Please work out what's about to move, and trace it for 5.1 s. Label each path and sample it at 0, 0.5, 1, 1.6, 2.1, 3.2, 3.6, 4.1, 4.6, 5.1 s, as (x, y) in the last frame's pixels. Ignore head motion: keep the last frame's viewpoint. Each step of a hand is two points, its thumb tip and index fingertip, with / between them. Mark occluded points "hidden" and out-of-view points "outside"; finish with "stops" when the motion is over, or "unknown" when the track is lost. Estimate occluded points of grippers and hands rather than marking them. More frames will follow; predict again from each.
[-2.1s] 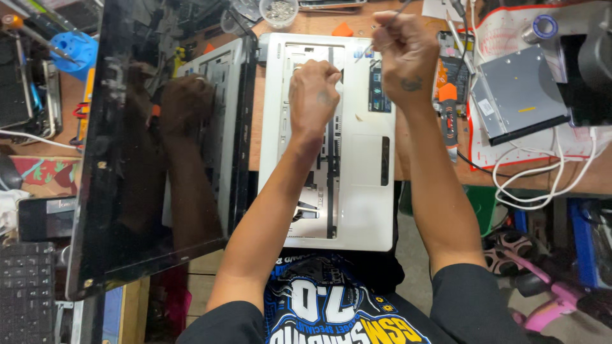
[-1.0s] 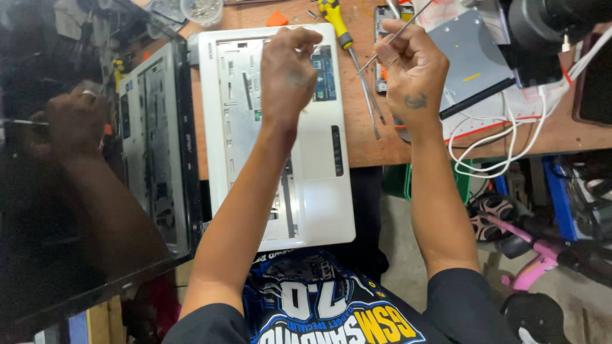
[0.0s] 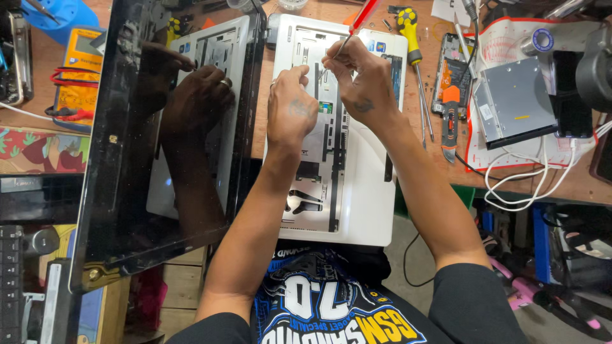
red-handled screwdriver: (348, 38) (348, 37) (338, 36) (339, 33) (334, 27) (340, 31) (332, 35) (336, 35) (331, 35) (336, 33)
left hand: (298, 88)/(305, 67) (299, 90)/(304, 70) (326, 38)/(331, 19) (335, 39)/(339, 36) (350, 21)/(336, 18) (353, 33)/(345, 14) (331, 42)/(333, 37) (339, 38)/(331, 41) (337, 39)/(328, 42) (338, 40)/(339, 31)
right hand: (329, 60)/(334, 55) (327, 58)/(333, 54) (326, 60)/(328, 53) (335, 63)/(329, 53) (329, 63)/(339, 68) (333, 54)/(333, 54) (329, 62)/(325, 55) (329, 59)/(330, 56) (325, 66)/(330, 62) (328, 62)/(326, 50)

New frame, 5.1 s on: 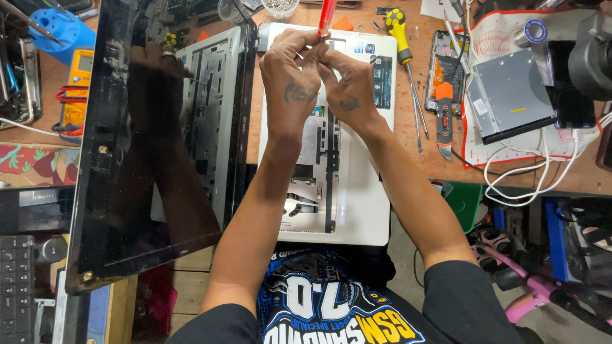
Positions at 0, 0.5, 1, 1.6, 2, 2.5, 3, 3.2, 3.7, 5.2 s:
red-handled screwdriver: (322, 36) (322, 38) (331, 32) (339, 35) (336, 32) (324, 33) (321, 29) (317, 29) outside outside
left hand: (324, 43)/(324, 34) (328, 43)/(319, 44) (311, 32)/(311, 24) (307, 50)/(308, 40) (293, 64)/(299, 58) (270, 61)/(279, 44) (267, 113)/(267, 83) (274, 116)/(268, 89) (298, 119)/(281, 93) (291, 46)/(279, 17)
right hand: (317, 65)/(315, 53) (316, 63)/(318, 58) (315, 61)/(320, 46) (320, 56)/(319, 39) (315, 55)/(314, 40) (312, 56)/(308, 39) (310, 56)/(305, 41) (309, 58)/(306, 46) (327, 5)/outside (321, 17)/(325, 18)

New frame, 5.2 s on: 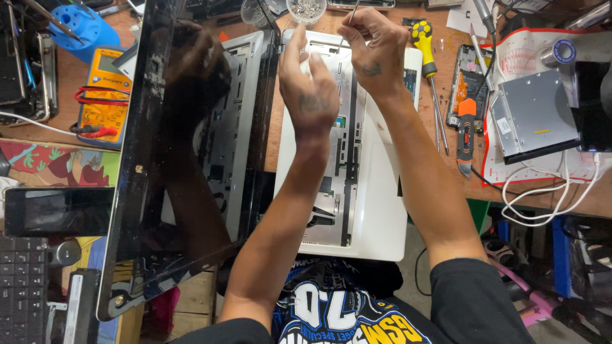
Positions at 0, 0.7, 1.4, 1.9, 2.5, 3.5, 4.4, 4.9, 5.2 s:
red-handled screwdriver: (355, 9) outside outside outside outside outside (365, 1) (379, 2) (414, 5)
left hand: (314, 53)/(304, 24) outside (356, 1)/outside (357, 2)/(353, 1) (355, 5)/(350, 1) (356, 2)/(345, 8) (313, 12)/(316, 5) (348, 48)/(343, 42) (372, 50)/(366, 53)
right hand: (343, 26)/(347, 27) (345, 21)/(351, 32) (336, 35)/(347, 26) (346, 26)/(354, 28) (350, 23)/(349, 24) (335, 36)/(343, 31) (350, 20)/(351, 6) (367, 13)/outside (403, 15)/(404, 1)

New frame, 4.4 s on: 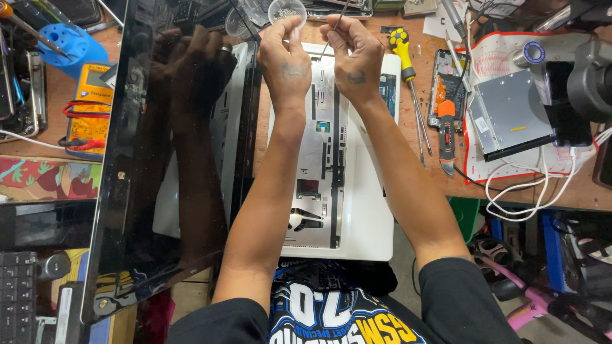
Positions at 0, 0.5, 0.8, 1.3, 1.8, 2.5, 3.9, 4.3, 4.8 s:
red-handled screwdriver: (341, 14) (354, 15) (386, 16) (506, 46) (508, 52) (421, 93) (402, 124) stops
left hand: (294, 26)/(297, 19) (329, 58)/(324, 53) (352, 59)/(347, 62) (411, 81)/(408, 79) (429, 93)/(429, 94) (383, 171)/(382, 160) (287, 160)/(275, 136) (269, 196)/(265, 166) (255, 236)/(255, 205)
right hand: (329, 32)/(330, 19) (345, 25)/(345, 11) (378, 25)/(378, 13) (486, 53)/(492, 48) (470, 78)/(477, 74) (423, 122)/(425, 127) (382, 159)/(401, 147) (337, 212)/(347, 183) (285, 253)/(287, 242)

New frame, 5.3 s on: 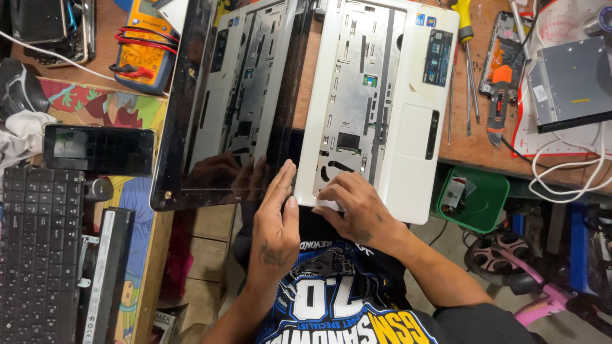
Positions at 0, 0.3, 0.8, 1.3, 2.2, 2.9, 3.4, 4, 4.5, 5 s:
red-handled screwdriver: (451, 96) (451, 96) (451, 96) (451, 96) (451, 96) (451, 96) (451, 96) (458, 85) (493, 111) (464, 199)
left hand: (290, 198)/(290, 165) (273, 222)/(274, 191) (294, 222)/(271, 189) (298, 219)/(278, 190) (295, 222)/(275, 193) (308, 230)/(284, 199) (312, 236)/(293, 200) (311, 244)/(285, 203) (349, 215)/(353, 199) (361, 188)/(383, 166)
right hand: (315, 211)/(322, 197) (315, 210)/(322, 197) (314, 210)/(321, 195) (342, 211)/(349, 195) (352, 213)/(356, 201) (356, 222)/(349, 215) (358, 245)/(356, 233) (462, 92)/(470, 88) (494, 104)/(492, 103) (420, 196)/(424, 190)

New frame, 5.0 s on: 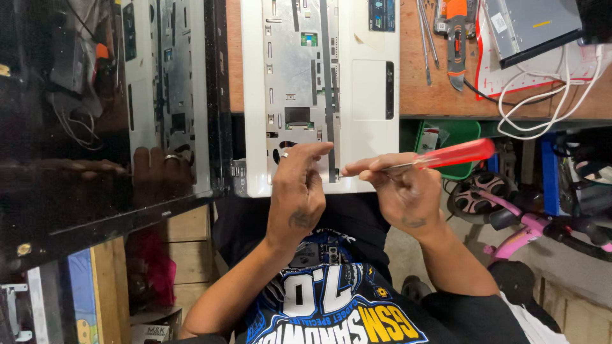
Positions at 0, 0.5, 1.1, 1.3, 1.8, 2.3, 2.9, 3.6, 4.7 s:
red-handled screwdriver: (421, 161) (394, 167) (383, 202) (374, 193) (381, 198) (379, 188) (385, 180) (446, 169) (541, 56)
left hand: (310, 171)/(327, 144) (311, 168)/(325, 144) (373, 207)/(395, 182) (370, 199)/(379, 180) (367, 211)/(389, 182) (369, 193)/(375, 176) (384, 193)/(371, 171) (348, 183)/(352, 165) (403, 18)/(408, 14)
right hand: (374, 168)/(375, 161) (352, 173)/(358, 168) (355, 199)/(357, 184) (353, 188)/(353, 180) (360, 199)/(362, 195) (356, 186)/(363, 183) (361, 178)/(357, 171) (379, 173)/(388, 158) (466, 75)/(479, 61)

